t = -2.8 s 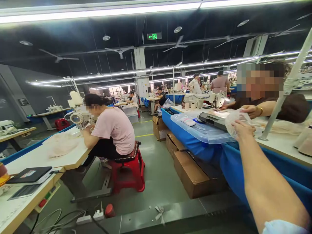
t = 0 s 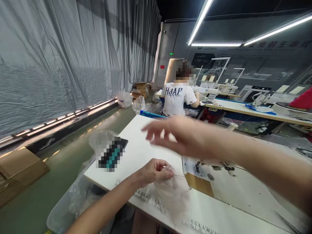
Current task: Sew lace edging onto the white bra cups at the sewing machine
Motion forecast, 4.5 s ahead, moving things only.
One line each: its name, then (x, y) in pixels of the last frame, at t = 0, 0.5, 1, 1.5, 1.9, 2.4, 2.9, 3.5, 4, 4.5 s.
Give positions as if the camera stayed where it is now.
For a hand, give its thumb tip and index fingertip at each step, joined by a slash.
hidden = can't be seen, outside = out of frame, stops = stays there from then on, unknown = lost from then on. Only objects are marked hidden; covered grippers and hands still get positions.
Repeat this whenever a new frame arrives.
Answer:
white lace bra cup: (172, 194) outside outside outside outside outside outside outside outside outside
sheer white mesh cup lining: (172, 192) outside outside outside outside outside outside outside outside outside
left hand: (177, 175)/(174, 176) outside outside outside outside outside outside outside outside outside
right hand: (154, 141)/(144, 136) outside outside outside outside outside outside outside outside unknown

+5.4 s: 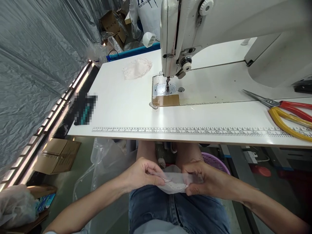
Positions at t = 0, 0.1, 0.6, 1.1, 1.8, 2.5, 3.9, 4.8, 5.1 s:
white lace bra cup: (175, 185) (176, 185) (178, 184) (176, 182) (178, 179) (179, 178) (175, 174) (174, 174) (174, 177)
left hand: (169, 184)/(167, 181) (170, 185)/(169, 181) (179, 185)/(177, 183) (176, 185)/(175, 177) (178, 180)/(175, 177) (177, 174)/(175, 176) (175, 173)/(171, 165) (173, 174)/(171, 170) (173, 175)/(173, 169)
right hand: (183, 191)/(191, 189) (185, 193)/(191, 189) (180, 190)/(184, 190) (179, 182)/(186, 191) (182, 181)/(189, 189) (179, 182)/(187, 186) (177, 174)/(174, 165) (175, 180)/(179, 174) (175, 182)/(179, 180)

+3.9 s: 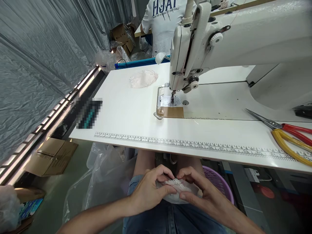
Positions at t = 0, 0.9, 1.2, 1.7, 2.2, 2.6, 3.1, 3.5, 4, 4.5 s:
white lace bra cup: (177, 190) (176, 190) (176, 193) (172, 186) (174, 187) (175, 187) (170, 181) (171, 178) (170, 179) (137, 170)
sheer white mesh cup lining: (178, 191) (177, 191) (177, 196) (173, 190) (176, 189) (176, 187) (173, 173) (174, 173) (173, 172) (170, 150)
left hand: (177, 189)/(173, 180) (175, 189)/(172, 184) (174, 191)/(174, 184) (168, 176)/(168, 174) (166, 173)/(166, 172) (161, 174)/(164, 158) (156, 177)/(162, 183) (155, 178)/(159, 184) (157, 182)/(159, 187) (118, 155)/(125, 151)
right hand: (179, 191)/(177, 180) (176, 197)/(181, 190) (177, 199)/(181, 197) (180, 185)/(180, 190) (181, 187)/(185, 191) (180, 186)/(184, 190) (188, 203)/(187, 208) (192, 193)/(188, 201) (193, 189)/(186, 198) (161, 126)/(167, 128)

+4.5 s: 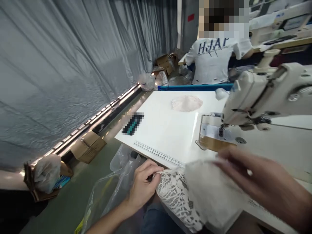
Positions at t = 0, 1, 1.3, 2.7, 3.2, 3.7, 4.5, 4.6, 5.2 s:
white lace bra cup: (176, 198) (178, 189) (201, 220) outside outside outside outside outside outside
sheer white mesh cup lining: (214, 192) (176, 126) stops
left hand: (157, 172)/(165, 171) (184, 202)/(188, 206) (188, 204)/(194, 192) outside outside outside outside outside outside
right hand: (220, 162)/(224, 167) (188, 204)/(185, 203) (202, 216)/(206, 233) unknown

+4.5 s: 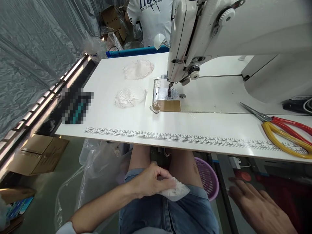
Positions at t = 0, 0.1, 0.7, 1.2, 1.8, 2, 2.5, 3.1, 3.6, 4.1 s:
white lace bra cup: (176, 190) (178, 190) (177, 194) (172, 192) (171, 185) (164, 177) (156, 124) (159, 116) (167, 113) (164, 108)
left hand: (182, 183)/(178, 191) (184, 184)/(180, 194) (181, 194)/(174, 192) (173, 197)/(172, 190) (169, 188)/(168, 182) (171, 171)/(166, 168) (167, 106)/(161, 103) (166, 102)/(163, 99) (165, 97)/(166, 103) (164, 94)/(167, 92)
right hand: (227, 189)/(223, 190) (212, 192)/(206, 182) (179, 190)/(186, 197) (172, 188)/(179, 194) (169, 182)/(177, 186) (168, 166)/(178, 173) (182, 98)/(178, 103) (182, 102)/(171, 104) (181, 102)/(170, 102) (185, 104)/(172, 99)

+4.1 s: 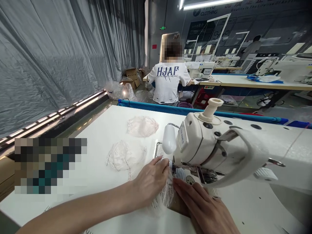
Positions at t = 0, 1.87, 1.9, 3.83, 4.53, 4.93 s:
white lace bra cup: (164, 198) outside outside hidden hidden hidden
sheer white mesh cup lining: (127, 155) (127, 155) (127, 155) (122, 164) hidden outside
right hand: (193, 201)/(175, 184) outside outside (102, 176)/(102, 184) unknown

